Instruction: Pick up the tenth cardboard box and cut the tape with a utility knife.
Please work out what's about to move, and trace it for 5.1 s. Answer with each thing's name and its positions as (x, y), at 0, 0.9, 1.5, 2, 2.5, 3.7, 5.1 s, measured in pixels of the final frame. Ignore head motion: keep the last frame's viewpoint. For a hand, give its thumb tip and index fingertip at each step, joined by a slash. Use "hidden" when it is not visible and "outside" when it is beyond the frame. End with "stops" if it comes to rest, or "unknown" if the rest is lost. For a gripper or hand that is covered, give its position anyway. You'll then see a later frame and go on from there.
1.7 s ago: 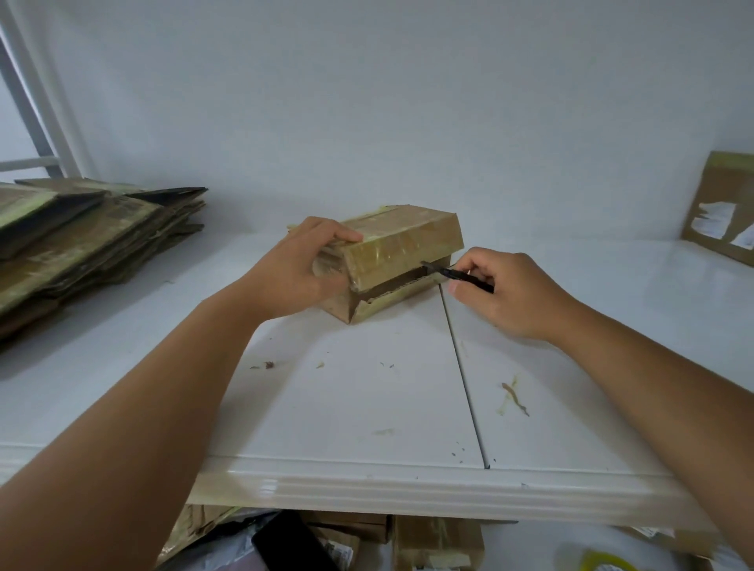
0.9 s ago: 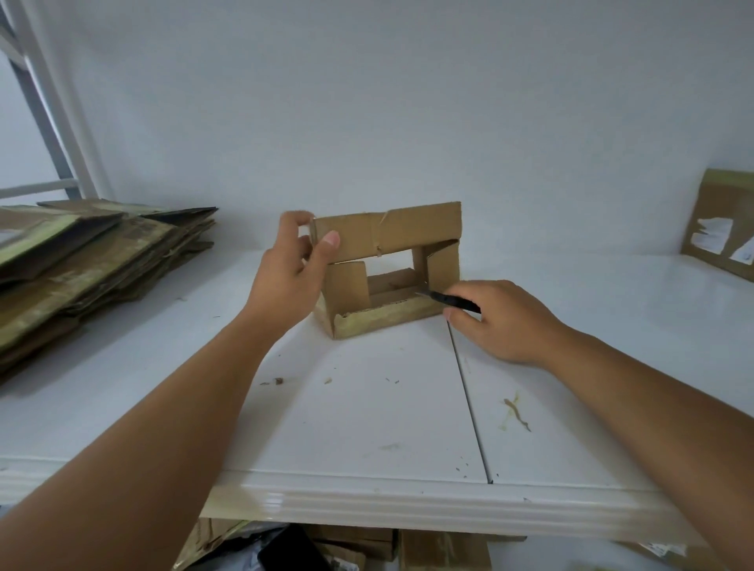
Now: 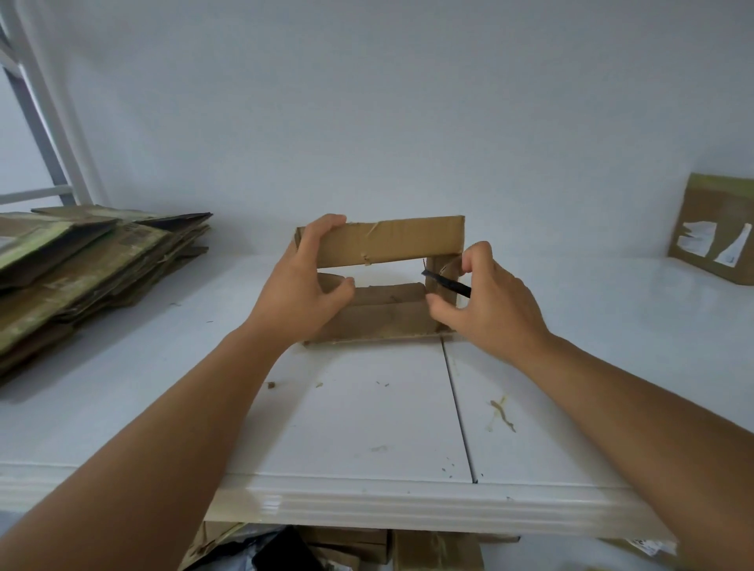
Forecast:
small brown taped cardboard box: (379, 278) (392, 310) (402, 317) (399, 315) (398, 313) (400, 278) (26, 189)
black utility knife: (450, 284) (467, 300) (456, 317) (447, 313) (446, 316) (466, 291) (236, 184)
left hand: (348, 278)/(344, 220) (336, 304)/(324, 323) (368, 317)/(368, 300) (378, 322)/(371, 297) (378, 323)/(371, 300) (382, 313)/(358, 249) (14, 251)/outside
right hand: (430, 298)/(469, 275) (444, 310)/(463, 323) (447, 319)/(438, 299) (449, 317)/(437, 308) (444, 317)/(428, 313) (459, 291)/(452, 263) (228, 188)/(226, 132)

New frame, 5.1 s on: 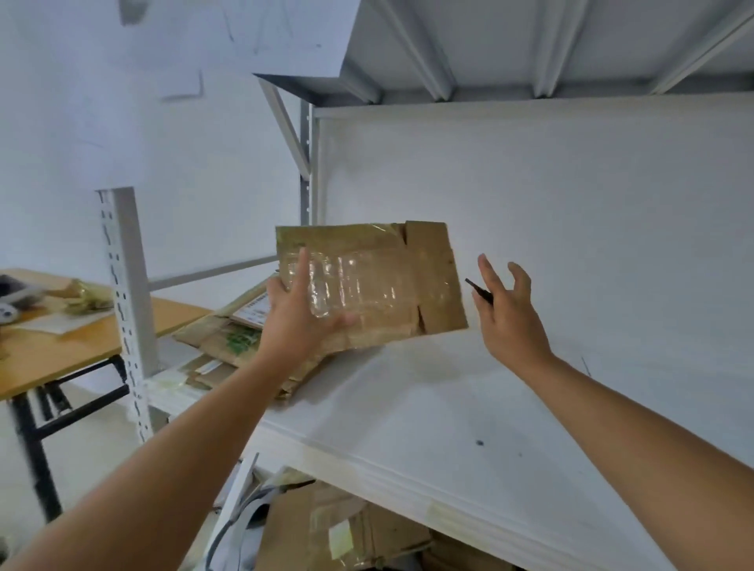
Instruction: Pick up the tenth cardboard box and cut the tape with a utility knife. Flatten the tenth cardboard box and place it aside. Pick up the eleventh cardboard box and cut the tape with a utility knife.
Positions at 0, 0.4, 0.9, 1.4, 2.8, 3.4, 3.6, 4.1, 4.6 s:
small brown taped cardboard box: (371, 283) (298, 300) (304, 308) (300, 307) hidden hidden hidden hidden hidden
black utility knife: (482, 292) (440, 326) (421, 343) (432, 350) outside outside outside outside outside
left hand: (358, 317)/(303, 247) (316, 298)/(243, 282) (320, 342)/(321, 311) (336, 331)/(317, 302) outside outside outside outside outside
right hand: (477, 294)/(482, 257) (434, 325)/(428, 292) (413, 340)/(407, 312) (425, 348)/(418, 320) outside outside outside outside outside

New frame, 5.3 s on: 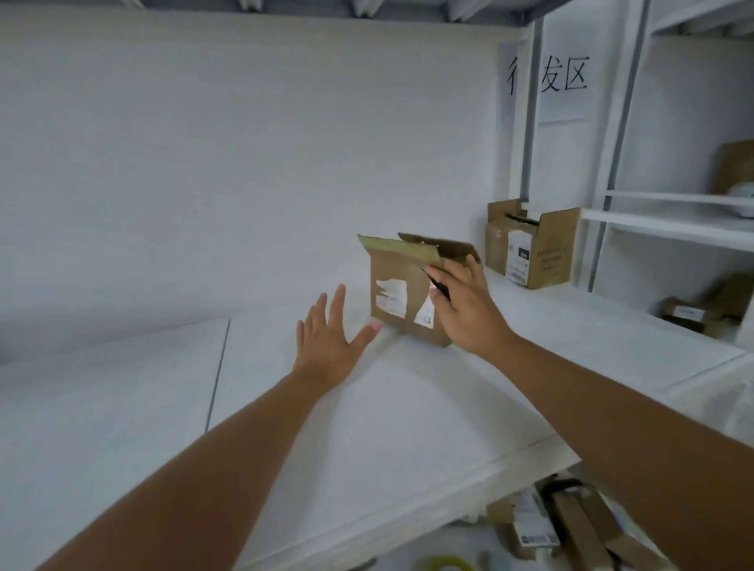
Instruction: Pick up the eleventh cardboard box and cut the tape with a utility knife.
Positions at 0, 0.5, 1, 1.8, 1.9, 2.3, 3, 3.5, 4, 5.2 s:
cardboard box with torn white labels: (418, 288) (215, 350) (118, 363) (146, 376) (144, 379) (145, 381) (143, 383) (134, 382) (128, 384) (91, 387)
black utility knife: (438, 286) (277, 328) (201, 340) (231, 326) (215, 333) (164, 407) (162, 403) (172, 397) (159, 402) (194, 371)
left hand: (375, 321)/(337, 284) (214, 415)/(160, 309) (87, 437)/(54, 367) (97, 374)/(102, 349) (92, 372)/(98, 349) (91, 379)/(102, 357) (100, 380)/(120, 350) (106, 377)/(115, 344) (86, 371)/(112, 342) (117, 366)/(96, 362)
right hand: (434, 285)/(422, 260) (257, 334)/(249, 304) (183, 350)/(173, 311) (205, 329)/(215, 309) (201, 339)/(210, 308) (165, 405)/(197, 397) (176, 405)/(197, 396) (185, 397)/(203, 390) (182, 404)/(181, 395) (196, 382)/(209, 370)

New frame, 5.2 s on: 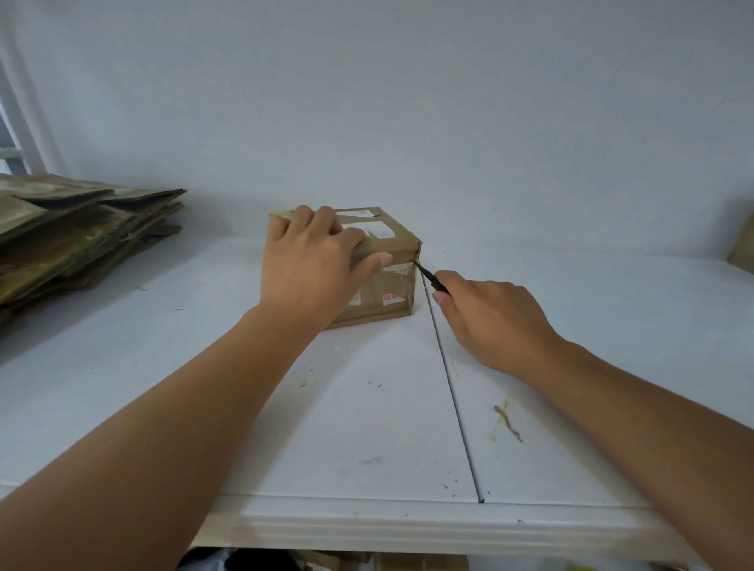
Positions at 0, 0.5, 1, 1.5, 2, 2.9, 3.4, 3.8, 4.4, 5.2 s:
black utility knife: (435, 281) (444, 278) (441, 282) (438, 291) (437, 292) (433, 285) (433, 286) (429, 311) (437, 284) (428, 284)
left hand: (385, 252)/(352, 245) (397, 272)/(371, 243) (423, 289)/(399, 239) (418, 294)/(396, 243) (412, 294)/(392, 243) (407, 288)/(393, 239) (409, 292)/(393, 242) (407, 291)/(390, 241) (398, 284)/(390, 239) (401, 288)/(390, 238)
right hand: (441, 293)/(444, 285) (445, 287)/(443, 274) (441, 287)/(438, 272) (441, 293)/(437, 288) (443, 292)/(437, 294) (434, 289)/(433, 282) (439, 290)/(444, 301) (437, 311)/(444, 321) (439, 286)/(447, 293) (435, 286)/(441, 296)

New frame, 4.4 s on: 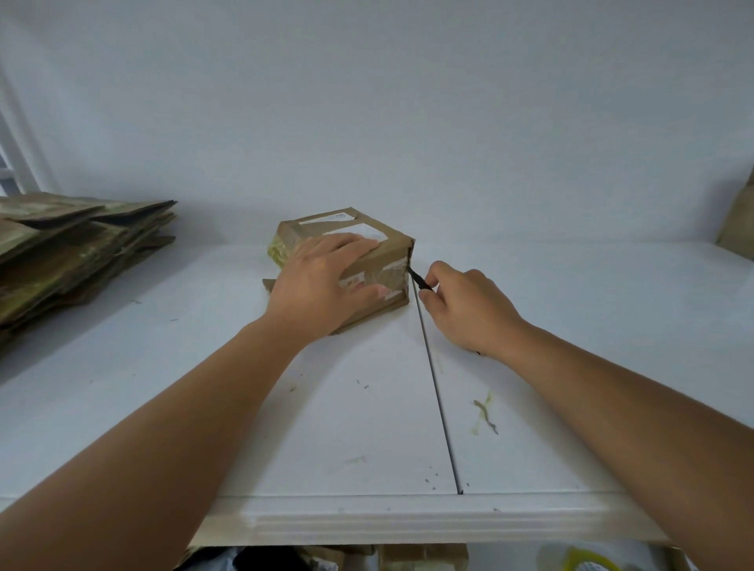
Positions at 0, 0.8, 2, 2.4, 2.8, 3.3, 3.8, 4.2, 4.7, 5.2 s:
black utility knife: (422, 283) (413, 283) (415, 298) (414, 303) (420, 291) (417, 292) (410, 315) (399, 312) (389, 315) (388, 332)
left hand: (383, 286)/(373, 242) (385, 289)/(373, 240) (320, 270)/(345, 236) (366, 294)/(354, 240) (370, 294)/(362, 238) (376, 286)/(361, 244) (382, 280)/(357, 245) (378, 273)/(346, 241) (380, 274)/(343, 243) (370, 275)/(343, 243)
right hand: (424, 285)/(432, 291) (420, 285)/(427, 294) (418, 304)/(417, 304) (417, 308)/(409, 306) (418, 294)/(420, 284) (418, 298)/(420, 298) (419, 323)/(420, 322) (401, 318)/(407, 321) (390, 317)/(399, 325) (391, 335)/(405, 343)

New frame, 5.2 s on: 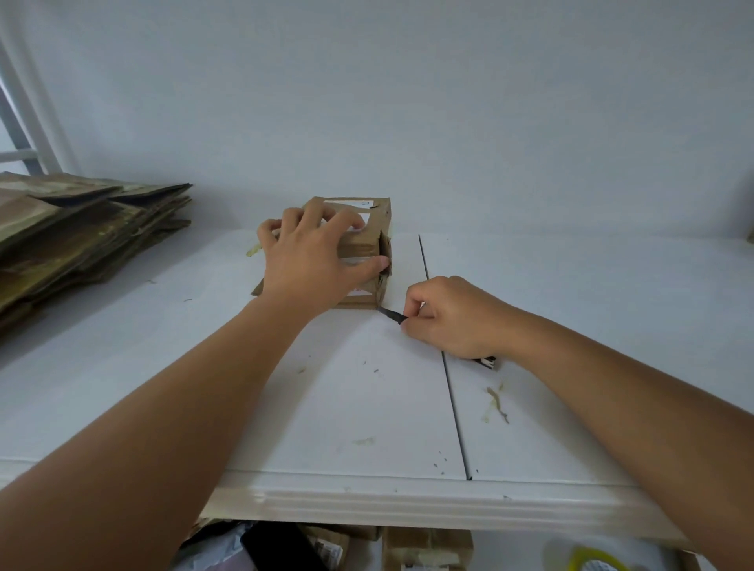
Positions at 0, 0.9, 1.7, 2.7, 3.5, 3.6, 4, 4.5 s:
cardboard box with torn white labels: (342, 252) (386, 251) (373, 252) (359, 251) (358, 251) (358, 251) (361, 250) (383, 247)
black utility knife: (401, 318) (399, 286) (432, 254) (421, 262) (406, 310) (406, 306) (417, 294) (428, 279)
left hand: (384, 260)/(357, 228) (337, 244)/(364, 227) (360, 260)/(373, 218) (372, 238)/(363, 215) (376, 244)/(371, 218) (374, 243)/(368, 215) (360, 239)/(351, 219) (320, 238)/(342, 218)
right hand: (403, 322)/(417, 330) (405, 286)/(396, 284) (438, 261)/(439, 267) (428, 270)/(433, 280) (413, 307)/(426, 318) (415, 301)/(426, 312) (426, 292)/(438, 303) (437, 283)/(436, 287)

